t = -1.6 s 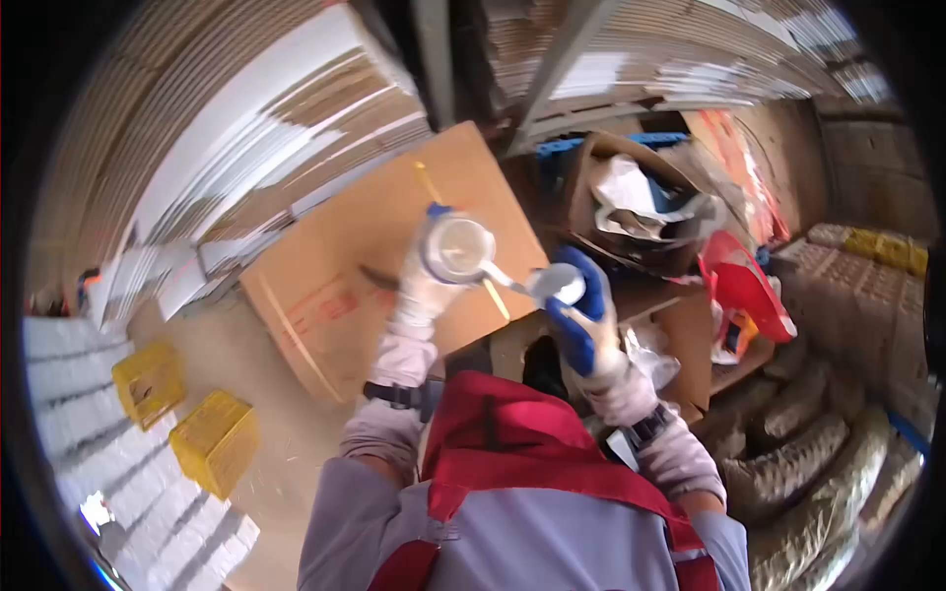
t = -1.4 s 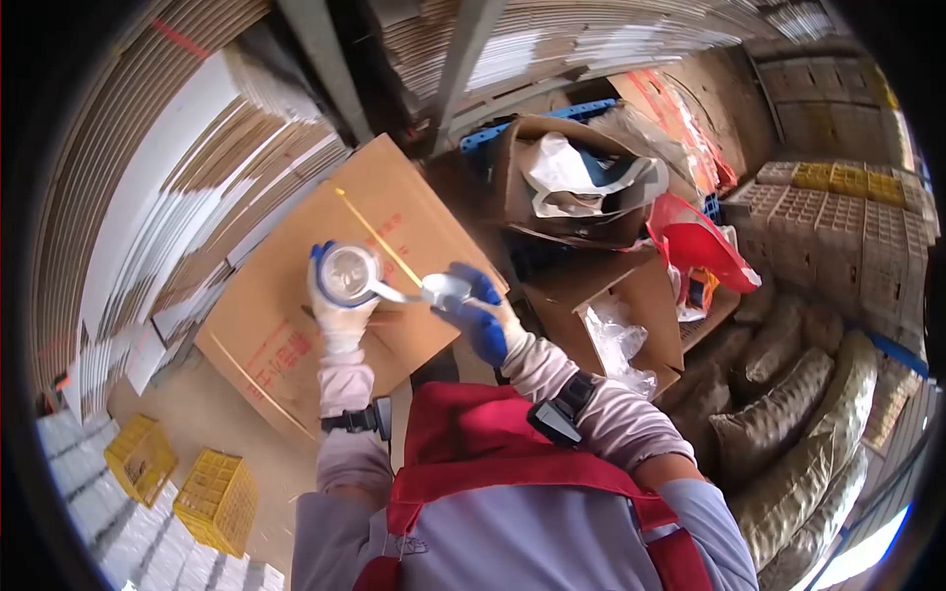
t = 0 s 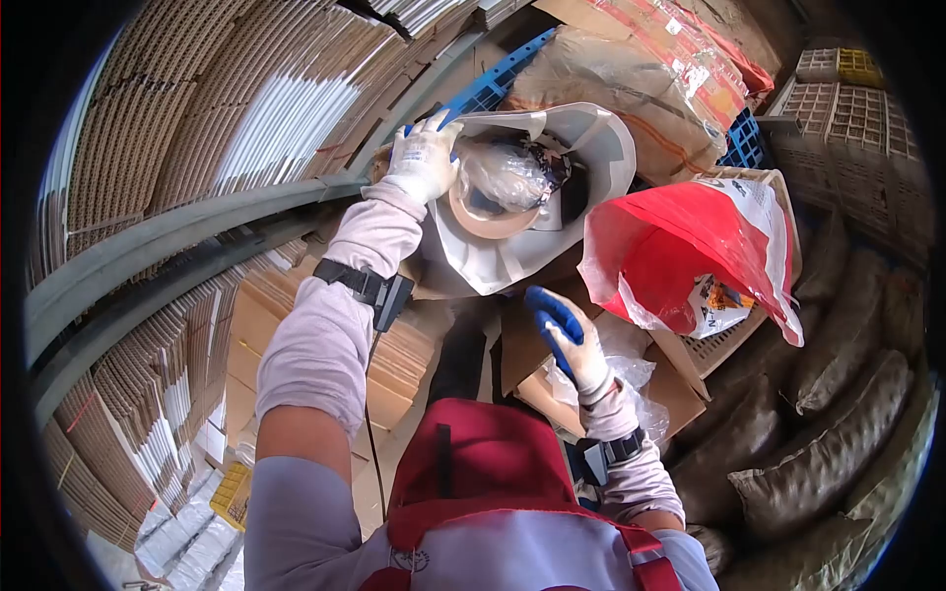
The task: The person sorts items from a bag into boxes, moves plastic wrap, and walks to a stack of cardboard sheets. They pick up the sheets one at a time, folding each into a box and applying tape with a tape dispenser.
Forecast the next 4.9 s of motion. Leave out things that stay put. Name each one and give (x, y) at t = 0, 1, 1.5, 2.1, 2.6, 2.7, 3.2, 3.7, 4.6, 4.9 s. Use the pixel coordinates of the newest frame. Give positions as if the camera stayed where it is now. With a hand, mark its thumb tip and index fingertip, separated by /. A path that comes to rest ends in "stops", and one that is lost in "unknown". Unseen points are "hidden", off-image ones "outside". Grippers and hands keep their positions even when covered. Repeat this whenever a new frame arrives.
white and teal tote bag: (520, 199) (499, 188) (496, 190) (501, 190) (508, 191) (501, 195) (464, 208) (469, 207) (517, 181) (519, 188)
tan sun cap: (494, 202) (494, 202) (494, 202) (494, 202) (456, 192) (460, 190) (575, 166) (542, 175) hidden hidden
small crumpled clear plastic bag: (504, 174) (528, 230) (514, 250) (490, 240) (553, 230) (567, 228) (646, 219) (605, 237) hidden hidden
dark floral cloth: (550, 165) (550, 165) (550, 165) (550, 165) (550, 165) (550, 165) hidden hidden (482, 183) (480, 190)
left hand: (452, 159)/(456, 124) (420, 156)/(442, 126) (420, 158)/(439, 123) (432, 164)/(451, 128) (422, 168)/(447, 133) (417, 167)/(444, 134) (426, 170)/(456, 135) (431, 164)/(459, 126) (449, 186)/(474, 150) (458, 195)/(470, 155)
right hand: (544, 325)/(538, 295) (570, 235)/(549, 227) (553, 265)/(536, 255) (514, 278)/(498, 228) (452, 226)/(467, 228) (476, 232)/(489, 231) (633, 165)/(624, 153) (575, 180)/(572, 179) (450, 218)/(455, 190) (438, 229)/(444, 201)

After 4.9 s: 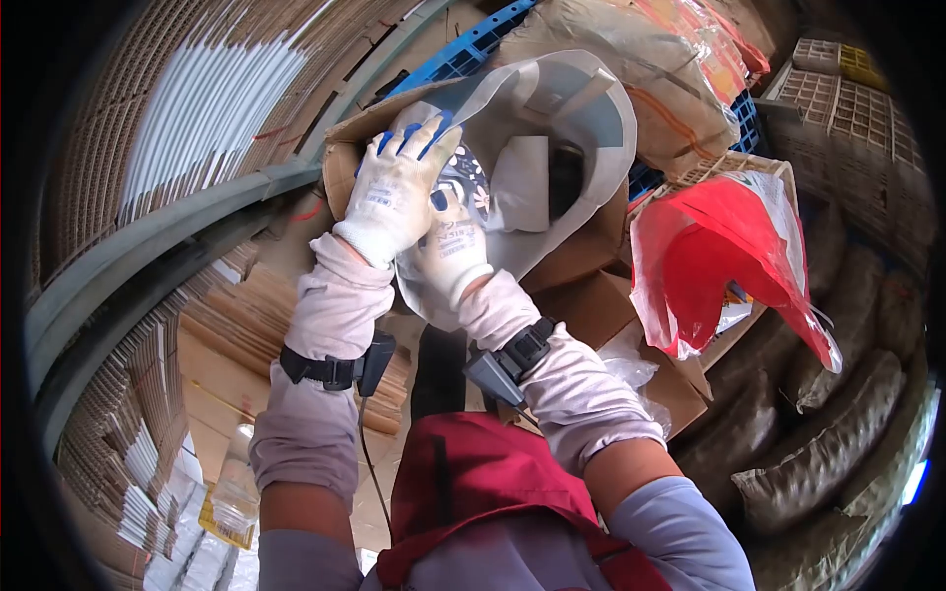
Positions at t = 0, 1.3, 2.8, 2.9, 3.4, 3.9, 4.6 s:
dark floral cloth: (466, 177) (564, 157) stops
large clear plastic bag: hidden (640, 421) (691, 510) (689, 501) (585, 435) (683, 479) (586, 472)
large clear plastic bag: hidden (613, 361) (613, 361) (613, 361) (632, 417) (684, 423) (620, 397)
left hand: (438, 185)/(455, 130) (602, 443)/(632, 424) (558, 473)/(570, 458) (509, 469)/(520, 450) (451, 527)/(452, 502) (555, 539)/(579, 526) (529, 571)/(512, 512)
right hand: (412, 230)/(418, 193) (633, 403)/(632, 394) (633, 534)/(632, 520) (630, 526)/(639, 502) (655, 461)/(653, 449) (649, 494)/(652, 485) (609, 379)/(627, 351)

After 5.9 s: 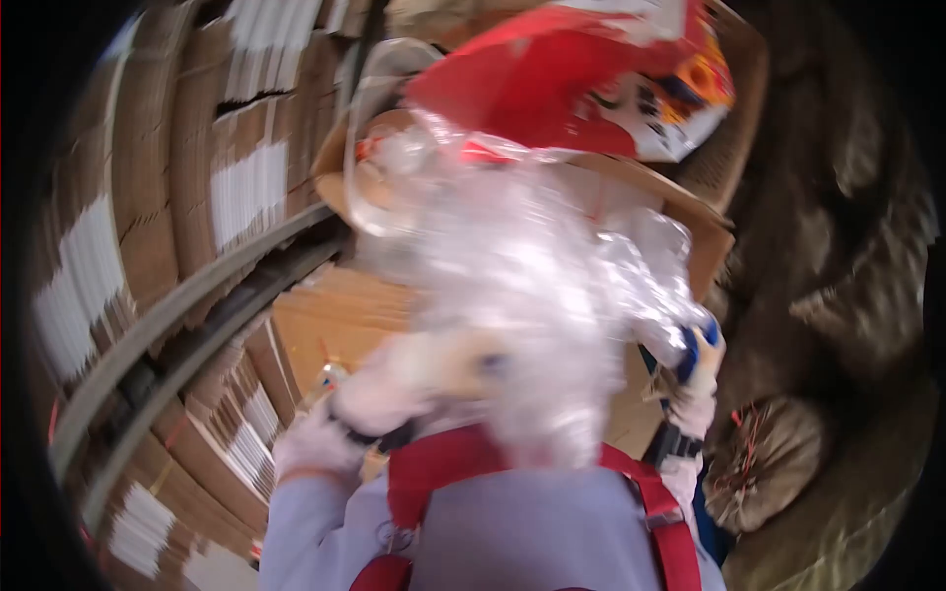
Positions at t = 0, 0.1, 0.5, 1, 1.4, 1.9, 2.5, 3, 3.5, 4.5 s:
tan sun cap: (387, 160) (387, 160) (387, 160) (387, 160) (387, 160) (387, 160) (387, 160) (401, 162) (353, 240) (411, 293)
small crumpled clear plastic bag: (405, 152) (405, 152) (405, 152) (404, 148) (402, 186) (440, 245) (434, 257) (323, 243) (335, 325) (391, 369)
dark floral cloth: hidden hidden (410, 104) (410, 104) (410, 104) (410, 104) (410, 104) (410, 104) (410, 104) (407, 124)
large clear plastic bag: (510, 295) (573, 300) (597, 256) (438, 241) (389, 226) stops
large clear plastic bag: (650, 281) (688, 290) (678, 259) (562, 232) (554, 223) (554, 223) (554, 223) hidden hidden hidden
left hand: (507, 395)/(510, 375) (592, 402)/(596, 385) (588, 286)/(592, 255) (405, 175)/(376, 143) (367, 204)/(363, 190) (394, 251)/(411, 226) (407, 248)/(400, 235) (327, 226)/(335, 223) (310, 303)/(316, 282) (371, 360)/(373, 312)
right hand: (692, 327)/(690, 310) (713, 342)/(712, 326) (646, 312)/(654, 285) (551, 277)/(539, 250) (491, 262)/(481, 227) (449, 271)/(431, 210) (447, 285)/(449, 259) (426, 166)/(440, 166) (399, 246)/(398, 262) (408, 142)/(413, 131)

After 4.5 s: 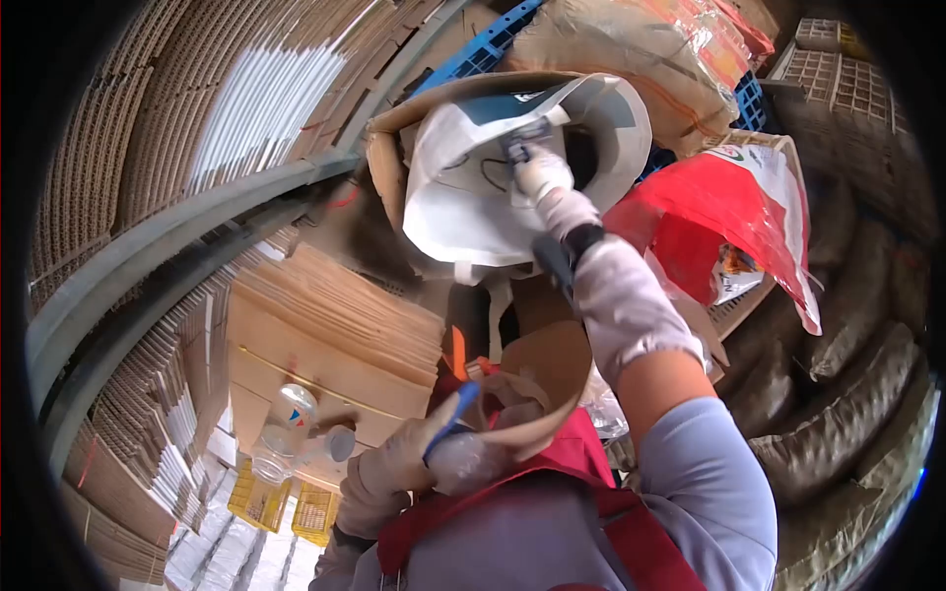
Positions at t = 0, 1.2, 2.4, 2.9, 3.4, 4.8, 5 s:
clear water bottle with tethered lid: (285, 428) (285, 428) (285, 428) (285, 428) (285, 428) (272, 472) (268, 476)
tan sun cap: (529, 392) (530, 378) (537, 391) (539, 376) (670, 230) (570, 172) (570, 172)
small crumpled clear plastic bag: (466, 462) (467, 451) (487, 466) (442, 479) (538, 374) (516, 172) (516, 172)
dark floral cloth: (529, 142) (492, 406) (510, 421) (475, 426) (609, 268) hidden hidden
left hand: (458, 460)/(472, 400) (464, 450)/(490, 414) (491, 464)/(506, 433) (441, 460)/(459, 439) (543, 339)/(554, 314) (381, 526)/(363, 508) (363, 520)/(344, 503)
right hand: (517, 163)/(521, 150) (523, 147)/(542, 137) (496, 185)/(473, 162) (479, 187)/(468, 156) (817, 375)/(823, 301) (286, 491)/(244, 481) (300, 490)/(255, 472)

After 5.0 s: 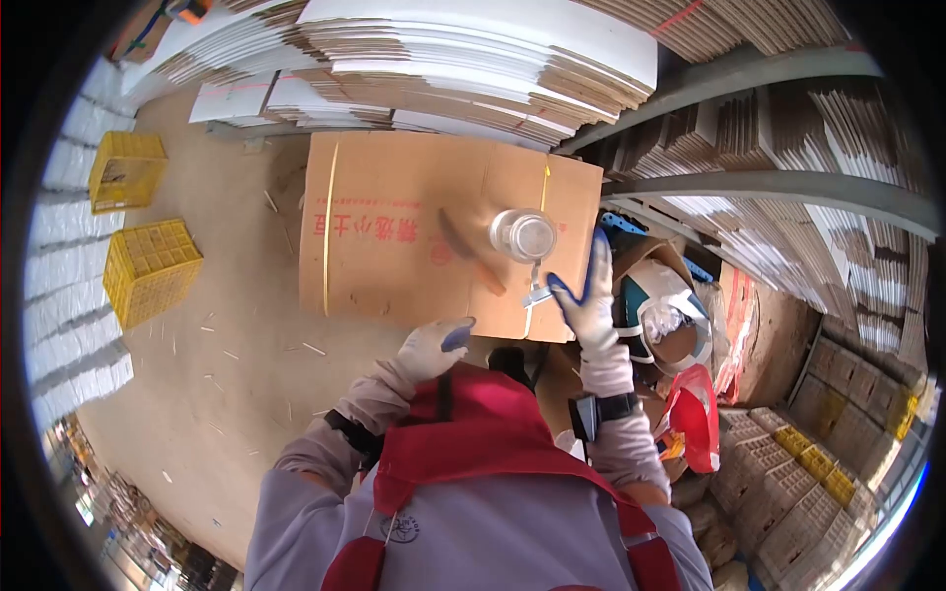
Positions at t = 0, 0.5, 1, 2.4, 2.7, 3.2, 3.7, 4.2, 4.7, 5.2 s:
clear water bottle with tethered lid: (523, 235) (522, 236) (528, 238) (521, 229) (556, 330) (644, 464) hidden hidden hidden hidden
left hand: (463, 352)/(469, 322) (496, 306)/(483, 252) (514, 273)/(512, 195) (526, 219)/(538, 209) (568, 321)/(576, 313) (579, 407)/(606, 382) (482, 422)/(478, 387) (381, 449)/(367, 420) (251, 464)/(243, 447) (224, 452)/(224, 445)
right hand: (550, 282)/(584, 241) (579, 298)/(565, 284) (530, 267)/(562, 205) (518, 242)/(547, 222) (561, 364)/(599, 336) (636, 478)/(657, 472) (595, 405)/(613, 403) (611, 421)/(630, 410) (385, 339)/(388, 338) (170, 295)/(176, 290)

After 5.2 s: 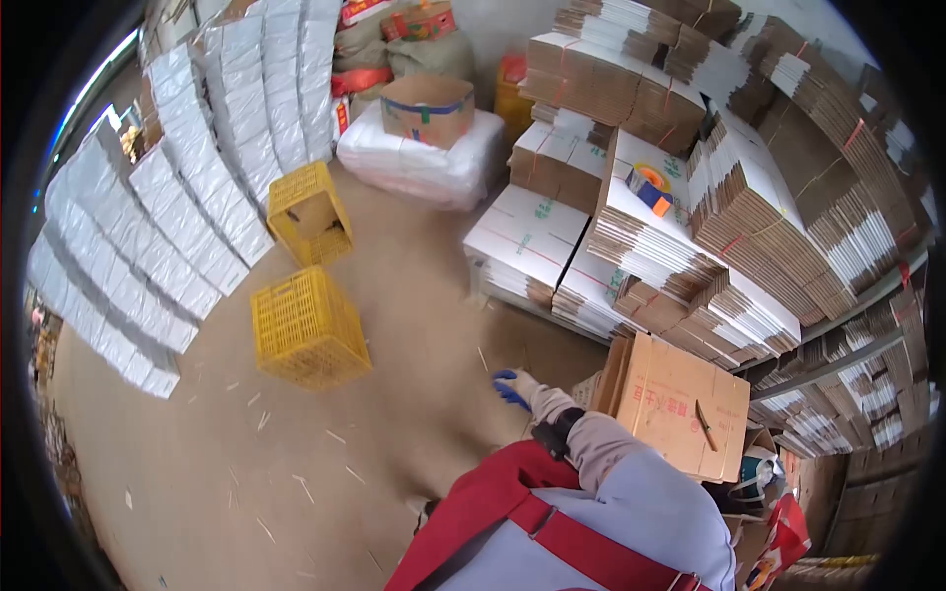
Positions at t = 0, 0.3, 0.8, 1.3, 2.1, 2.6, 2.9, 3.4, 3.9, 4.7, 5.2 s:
left hand: (403, 567)/(397, 559) (339, 537)/(340, 531) (357, 460)/(361, 451) (382, 474)/(387, 465) (240, 563)/(239, 558) (175, 515)/(178, 513) (196, 588)/(196, 588) (120, 505)/(124, 510) (111, 485)/(115, 489) unknown
right hand: (496, 383)/(493, 382) (480, 476)/(482, 465) (537, 557)/(541, 551) outside (391, 508)/(392, 512) (241, 423)/(253, 424) (158, 389)/(162, 393) (131, 410)/(135, 412) (93, 378)/(96, 380) (98, 306)/(101, 307) (93, 276)/(96, 277)

